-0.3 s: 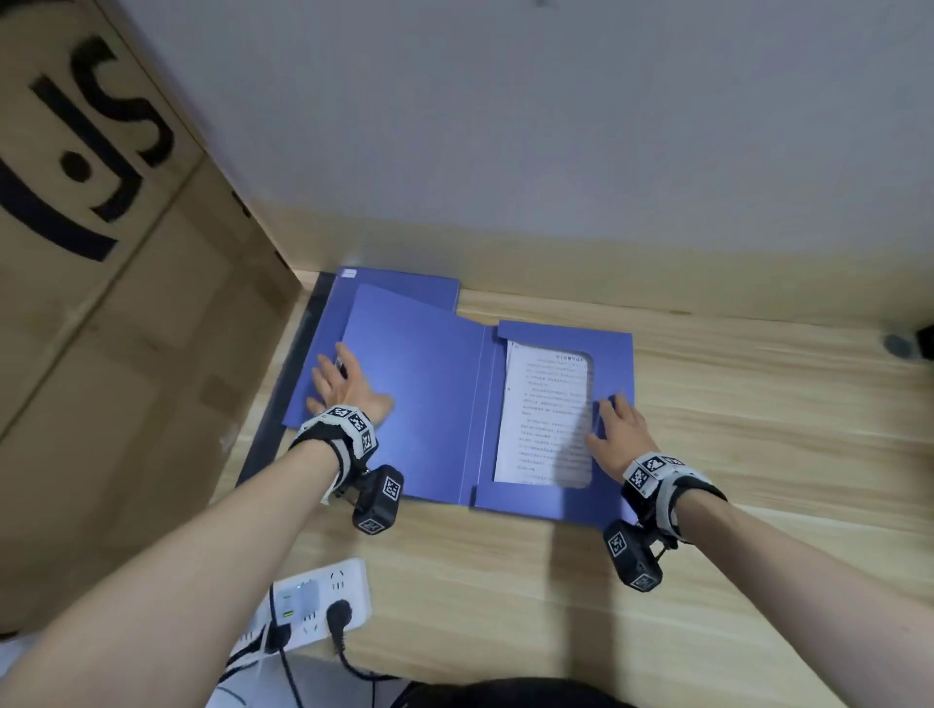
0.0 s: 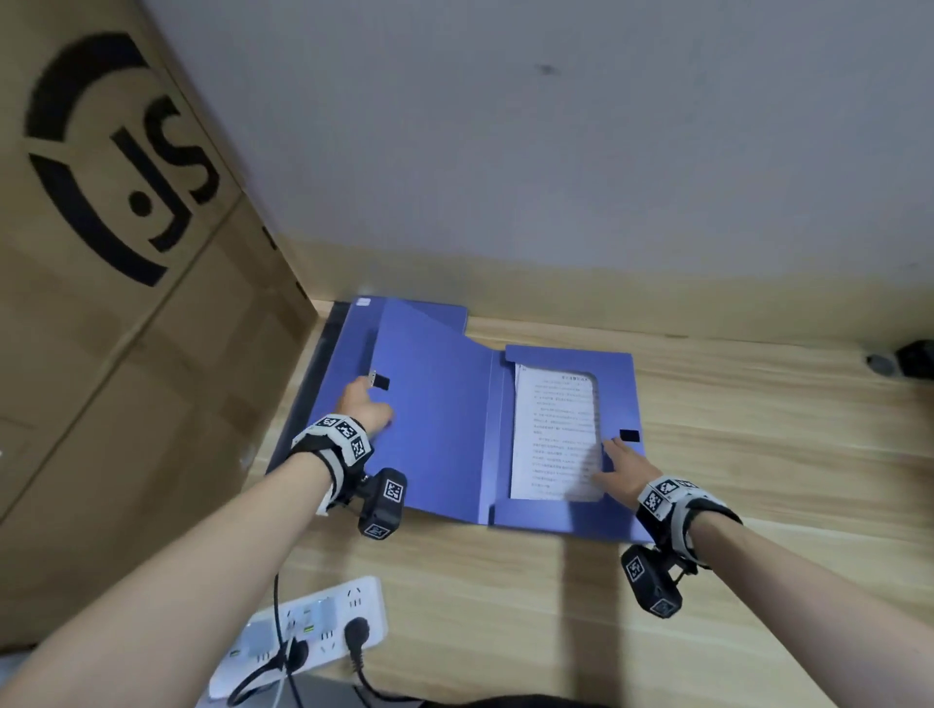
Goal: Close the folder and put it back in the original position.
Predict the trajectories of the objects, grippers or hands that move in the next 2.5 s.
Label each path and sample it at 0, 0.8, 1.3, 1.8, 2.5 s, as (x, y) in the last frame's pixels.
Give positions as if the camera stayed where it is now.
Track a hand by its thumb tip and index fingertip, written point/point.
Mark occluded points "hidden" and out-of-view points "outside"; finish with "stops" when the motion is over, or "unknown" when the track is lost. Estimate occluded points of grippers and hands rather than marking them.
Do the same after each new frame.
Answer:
blue box folder with papers: (566, 441) (579, 427) (572, 432) (571, 432) (416, 378)
left hand: (385, 415)/(378, 390) (586, 409)/(573, 406) (519, 462)/(504, 457) (513, 462)/(518, 456) (349, 404)/(363, 395)
right hand: (596, 472)/(598, 442) (653, 444)/(642, 458) (632, 464)/(641, 458) (625, 459)/(649, 474) (468, 401)/(480, 417)

